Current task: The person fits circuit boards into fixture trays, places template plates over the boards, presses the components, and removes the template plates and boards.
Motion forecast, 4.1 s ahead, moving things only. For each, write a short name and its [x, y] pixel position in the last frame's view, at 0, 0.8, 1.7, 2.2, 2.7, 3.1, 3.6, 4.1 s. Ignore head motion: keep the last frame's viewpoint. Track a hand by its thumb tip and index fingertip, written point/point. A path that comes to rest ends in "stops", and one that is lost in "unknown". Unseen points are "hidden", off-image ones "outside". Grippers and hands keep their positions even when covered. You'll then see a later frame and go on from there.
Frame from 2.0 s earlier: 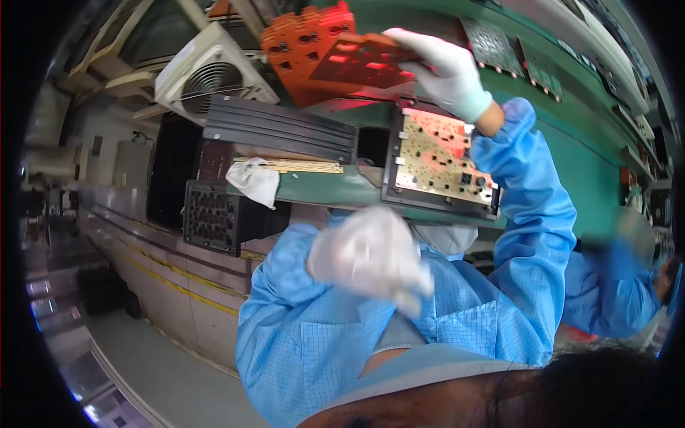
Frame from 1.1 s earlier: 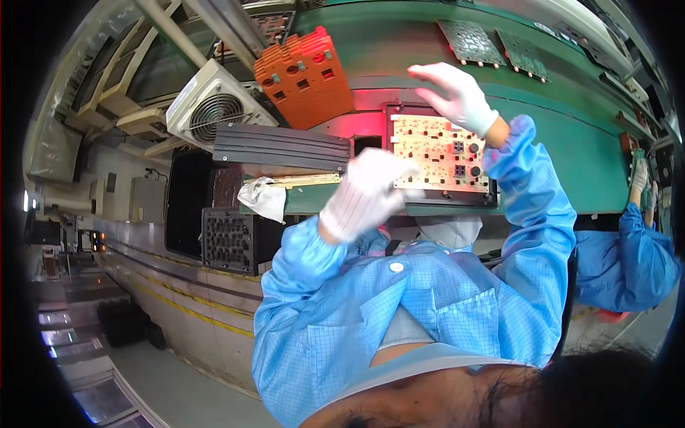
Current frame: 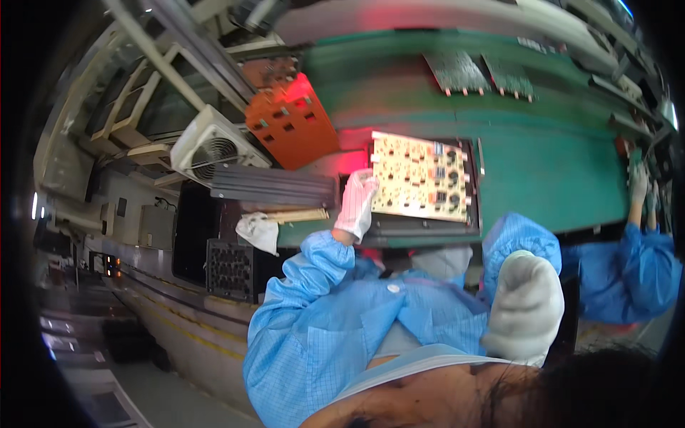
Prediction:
cream and green circuit board: [420, 178] [355, 84] [329, 151] [296, 167] [301, 157] [305, 158] [280, 217] [288, 180]
left hand: [373, 177]/[370, 172] [288, 79]/[292, 67] [272, 166]/[267, 153] [246, 185]/[238, 172] [250, 170]/[245, 162] [255, 170]/[244, 166] [232, 214]/[234, 212] [228, 157]/[232, 179]
right hand: [498, 342]/[487, 350] [407, 85]/[397, 89] [378, 167]/[373, 159] [344, 177]/[343, 175] [345, 170]/[344, 166] [348, 166]/[348, 165] [334, 211]/[341, 218] [336, 189]/[343, 200]

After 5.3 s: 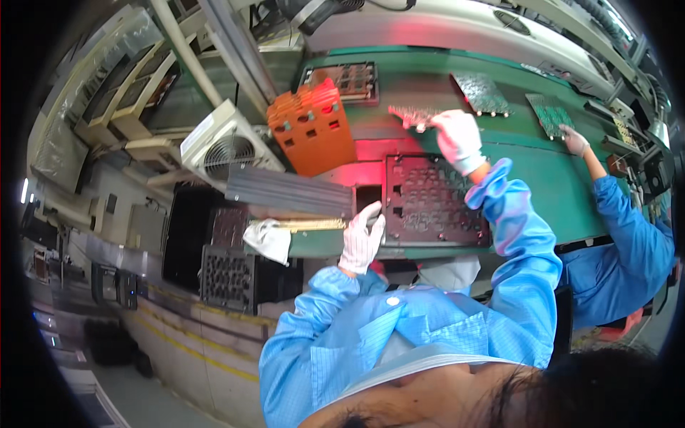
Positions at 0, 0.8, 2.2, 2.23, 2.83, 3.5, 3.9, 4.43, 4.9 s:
cream and green circuit board: [420, 116] [431, 92] stops
black fixture tray: [437, 200] [437, 200] [425, 196] [424, 195] [272, 284] [218, 297] [208, 285] [223, 285] [222, 281]
left hand: [381, 218]/[376, 204] [385, 219]/[378, 204] [399, 210]/[382, 191] [400, 211]/[381, 190] [298, 321]/[295, 310] [261, 309]/[245, 306] [239, 299]/[240, 287] [236, 280]/[248, 270] [248, 285]/[251, 288]
right hand: [440, 129]/[436, 123] [452, 128]/[453, 115] [493, 199]/[501, 178] [494, 198]/[503, 177] [297, 227]/[261, 201] [326, 273]/[311, 260] [329, 271]/[320, 265] [335, 270]/[323, 259] [334, 267]/[324, 257]

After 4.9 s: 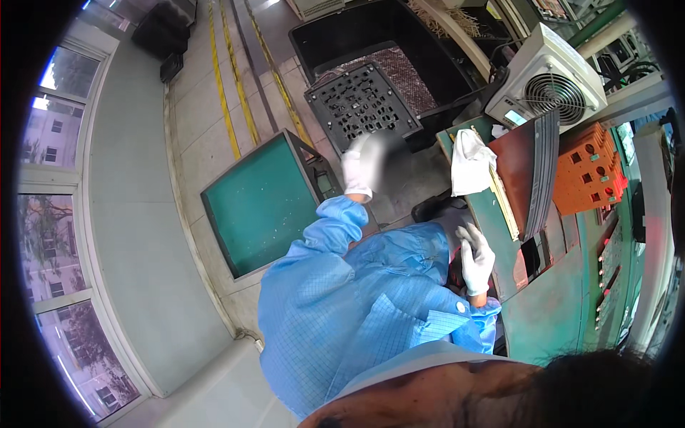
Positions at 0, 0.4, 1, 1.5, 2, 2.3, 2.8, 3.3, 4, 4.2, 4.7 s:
orange template plate: [589, 173] [589, 173] [589, 173] [589, 173] [589, 173] [577, 174] [611, 197] [341, 186] [313, 196] [319, 195] hidden
stack of orange template plates: [589, 167] [589, 167] [589, 167] [589, 167] [589, 167] [582, 170] [616, 191] [337, 183] [305, 199] [310, 195] [310, 195]
black fixture tray: [362, 109] [363, 115] [336, 185] [278, 243] [267, 247] [270, 236] [270, 241] stops
black fixture tray: [362, 112] [363, 118] [336, 186] [281, 243] [267, 245] [271, 232] [272, 235] [272, 235] [275, 237] [271, 239] hidden
left hand: [381, 143]/[374, 144] [343, 139]/[342, 139] [306, 215]/[302, 202] [261, 272]/[262, 264] [248, 272]/[255, 271] [248, 260]/[251, 257] [242, 258]/[242, 256] [246, 259]/[243, 254] [250, 264]/[240, 257] [242, 249]/[222, 243] [414, 210]/[411, 160]
right hand: [465, 240]/[468, 224] [432, 232]/[432, 216] [382, 205]/[375, 200] [321, 259]/[324, 252] [532, 225]/[552, 209] [575, 192]/[597, 189] [604, 218]/[623, 212] [354, 192]/[369, 165] [308, 205]/[329, 177] [319, 202]/[339, 169] [385, 264]/[394, 256]

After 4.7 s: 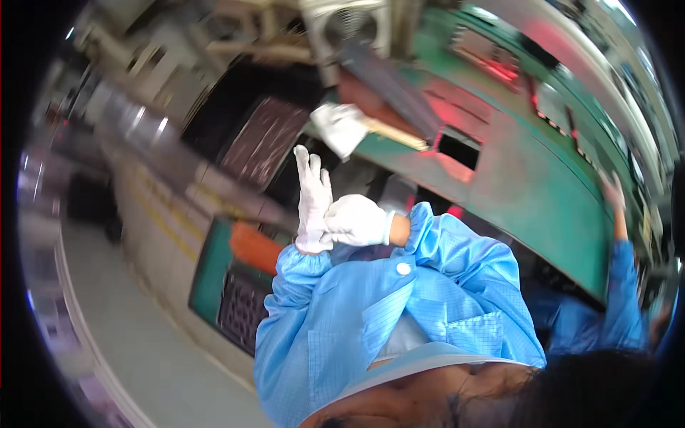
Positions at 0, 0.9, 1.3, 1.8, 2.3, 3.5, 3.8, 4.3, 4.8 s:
black fixture tray: [486, 56] [486, 56] [488, 57] [515, 124] [500, 173] [490, 177] stops
orange template plate: [486, 52] [486, 52] [493, 53] [523, 115] [514, 164] stops
cream and green circuit board: hidden [494, 55] [491, 56] [519, 119] [509, 168] stops
thin metal clamp strip: hidden [510, 61] [510, 61] [545, 126] [547, 173] [567, 175] [579, 171] stops
left hand: [305, 181]/[287, 151] [454, 182]/[461, 151] [458, 181]/[463, 151] [455, 123]/[458, 138] [457, 176]/[436, 182] [490, 170]/[487, 161] [478, 117]/[478, 115] [481, 115]/[473, 110] [468, 170]/[475, 139]
right hand: [327, 243]/[332, 233] [519, 94]/[527, 93] [516, 86]/[521, 90] [551, 162]/[554, 159] [533, 221]/[540, 204] [552, 170]/[552, 166] [537, 163]/[540, 154] [530, 207]/[543, 175] [530, 220]/[544, 191]

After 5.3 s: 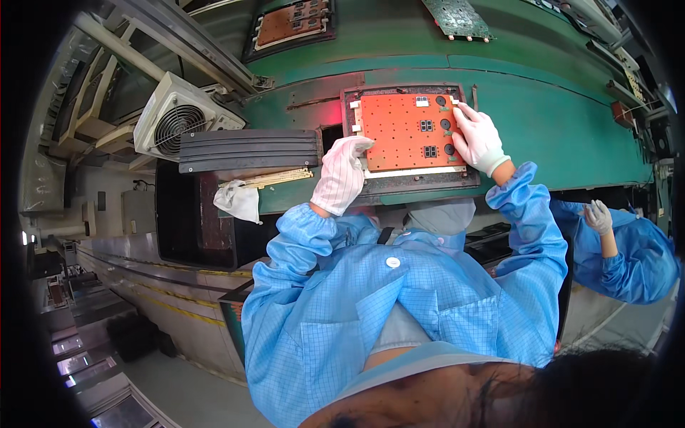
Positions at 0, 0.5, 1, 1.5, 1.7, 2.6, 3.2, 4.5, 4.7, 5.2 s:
orange template plate: [411, 132] [368, 65] [260, 75] [253, 62] stops
cream and green circuit board: [409, 137] [409, 137] [388, 133] [394, 112] [359, 75] [334, 43] [294, 104] [274, 113] [279, 140] [279, 134]
left hand: [354, 163]/[368, 143] [358, 145]/[355, 125] [370, 145]/[365, 139] [350, 108]/[342, 102] [301, 66]/[294, 57] [253, 39]/[259, 27] [230, 119]/[230, 117] [209, 120]/[205, 115] [198, 133]/[206, 145] [202, 134]/[208, 123]
right hand: [457, 135]/[457, 109] [415, 57]/[409, 26] [267, 57]/[249, 49] [297, 26]/[279, 5] [388, 5]/outside [403, 47]/[387, 27] [352, 115]/[343, 99] [332, 100]/[333, 100] [345, 141]/[338, 139] [331, 140]/[340, 148]

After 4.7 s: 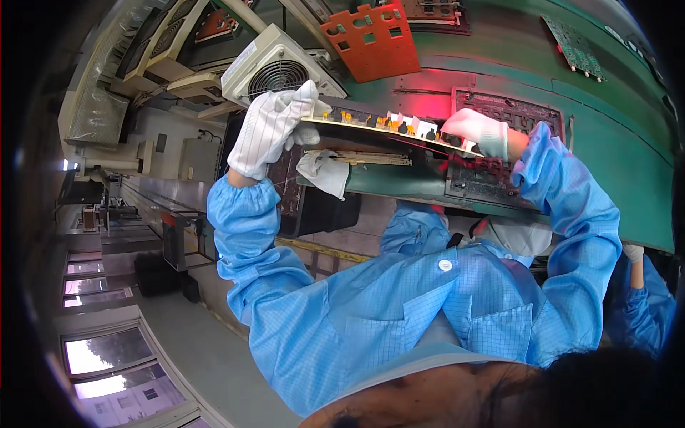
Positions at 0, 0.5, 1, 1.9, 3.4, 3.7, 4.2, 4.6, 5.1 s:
cream and green circuit board: [390, 124] [390, 118] [381, 164] [526, 64] [538, 34] stops
black fixture tray: [433, 13] [433, 13] [433, 13] [433, 13] [511, 56] [516, 123] [511, 151] stops
orange template plate: [431, 9] [431, 9] [431, 9] [431, 9] [513, 51] [519, 115] [512, 144] stops
cream and green circuit board: hidden hidden hidden [434, 5] [511, 56] [514, 118] [508, 148] stops
thin metal clamp strip: hidden hidden hidden [455, 4] [541, 49] [546, 123] [540, 158] [544, 151] [567, 133]
left hand: [310, 96]/[312, 111] [310, 98]/[318, 88] [319, 148]/[319, 154] [441, 159]/[441, 147] [433, 123]/[438, 124] [443, 137]/[437, 135] [442, 174]/[424, 175] [493, 152]/[492, 140] [470, 113]/[471, 109]
right hand: [449, 141]/[442, 137] [436, 137]/[443, 147] [429, 163]/[433, 167] [524, 89]/[520, 82] [564, 72]/[573, 79] [564, 162]/[571, 161] [554, 195]/[563, 190] [515, 156]/[518, 156] [565, 118]/[565, 114]

